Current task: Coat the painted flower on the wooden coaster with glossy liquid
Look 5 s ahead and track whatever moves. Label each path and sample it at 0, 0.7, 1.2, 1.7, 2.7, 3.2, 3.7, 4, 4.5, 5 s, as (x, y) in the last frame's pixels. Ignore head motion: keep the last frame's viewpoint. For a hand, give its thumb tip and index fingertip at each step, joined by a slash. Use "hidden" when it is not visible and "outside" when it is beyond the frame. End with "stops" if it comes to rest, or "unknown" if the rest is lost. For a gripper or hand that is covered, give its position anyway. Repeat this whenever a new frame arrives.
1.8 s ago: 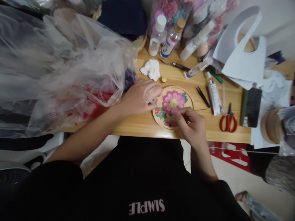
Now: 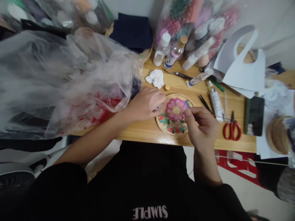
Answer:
thin wooden stick: (204, 115) (182, 101) (193, 113) (190, 116) (189, 107) (180, 103) (190, 118) (188, 118) (188, 118) (180, 106)
right hand: (185, 111)/(182, 115) (171, 104)/(170, 109) (181, 115)/(181, 119) (177, 118)/(174, 122) (175, 106)/(172, 108) (169, 106)/(166, 110) (177, 118)/(175, 123) (175, 119)/(174, 124) (177, 119)/(175, 124) (170, 106)/(167, 111)

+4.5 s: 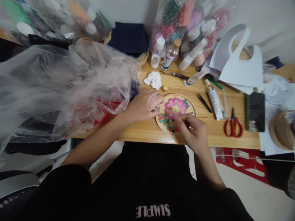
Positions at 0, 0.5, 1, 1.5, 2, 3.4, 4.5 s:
thin wooden stick: (187, 117) (178, 105) (190, 106) (195, 117) (193, 117) (184, 105) (189, 116)
right hand: (176, 118)/(175, 123) (168, 106)/(166, 111) (179, 108)/(178, 114) (180, 118)/(178, 122) (179, 118)/(177, 123) (174, 106)/(172, 111) (178, 118)/(176, 122)

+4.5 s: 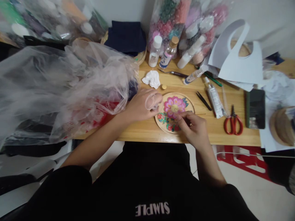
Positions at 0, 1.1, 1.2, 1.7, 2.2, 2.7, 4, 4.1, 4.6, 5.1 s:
thin wooden stick: (189, 114) (188, 103) (190, 107) (186, 112) (187, 112) (180, 102) (190, 114) (189, 114) (188, 108) (176, 94)
right hand: (177, 117)/(175, 121) (177, 105)/(176, 110) (179, 109)/(177, 114) (176, 113)/(175, 118) (177, 115)/(175, 118) (172, 103)/(168, 106) (177, 116)/(175, 120) (177, 116)/(175, 121) (175, 106)/(170, 108) (164, 99)/(165, 106)

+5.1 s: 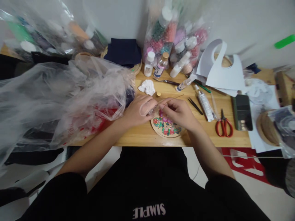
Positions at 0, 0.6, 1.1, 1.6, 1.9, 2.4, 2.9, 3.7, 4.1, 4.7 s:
small clear plastic cup with hinged lid: (150, 110) (158, 94) (158, 92) (160, 94) stops
thin wooden stick: (169, 101) (205, 113) (187, 123) (184, 123) (189, 122) (188, 94) (182, 95) (192, 114) (184, 115) (184, 115)
left hand: (155, 110)/(152, 110) (164, 102)/(165, 97) (163, 97)/(164, 92) (164, 98)/(165, 94) (164, 99)/(164, 94) (164, 100)/(165, 97) stops
right hand: (158, 105)/(159, 111) (188, 116)/(186, 120) (176, 123)/(173, 126) (173, 122)/(170, 125) (179, 122)/(177, 125) (176, 96)/(173, 101) (172, 98)/(170, 102) (179, 115)/(179, 119) (174, 117)/(174, 121) (173, 117)/(173, 120)

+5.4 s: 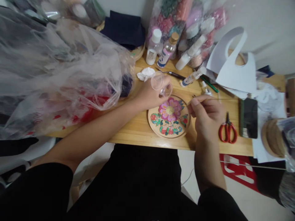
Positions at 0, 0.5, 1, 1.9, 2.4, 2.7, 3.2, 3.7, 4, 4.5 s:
thin wooden stick: (206, 99) (190, 87) (187, 88) (183, 99) (183, 99) (192, 96) (194, 93) stops
right hand: (193, 98)/(190, 103) (177, 88)/(176, 94) (175, 90)/(176, 96) (172, 109)/(177, 115) (172, 109)/(177, 115) (178, 105)/(182, 111) (184, 90)/(183, 96) (182, 92)/(180, 98) stops

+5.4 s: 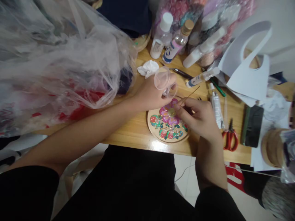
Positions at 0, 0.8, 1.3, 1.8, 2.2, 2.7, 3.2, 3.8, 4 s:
small clear plastic cup with hinged lid: (167, 87) (168, 86) (168, 86) (168, 87) (168, 87) (171, 85) (171, 85) stops
thin wooden stick: (186, 99) (184, 99) (183, 100) (176, 117) (184, 129) (176, 137) (180, 136) (179, 138) (180, 140)
right hand: (174, 107)/(179, 116) (173, 107)/(179, 117) (172, 110)/(176, 118) (166, 119)/(164, 118) (166, 119)/(167, 120) (170, 123)/(170, 130) (166, 119)/(172, 125) (167, 121)/(172, 130) (167, 122)/(172, 128)

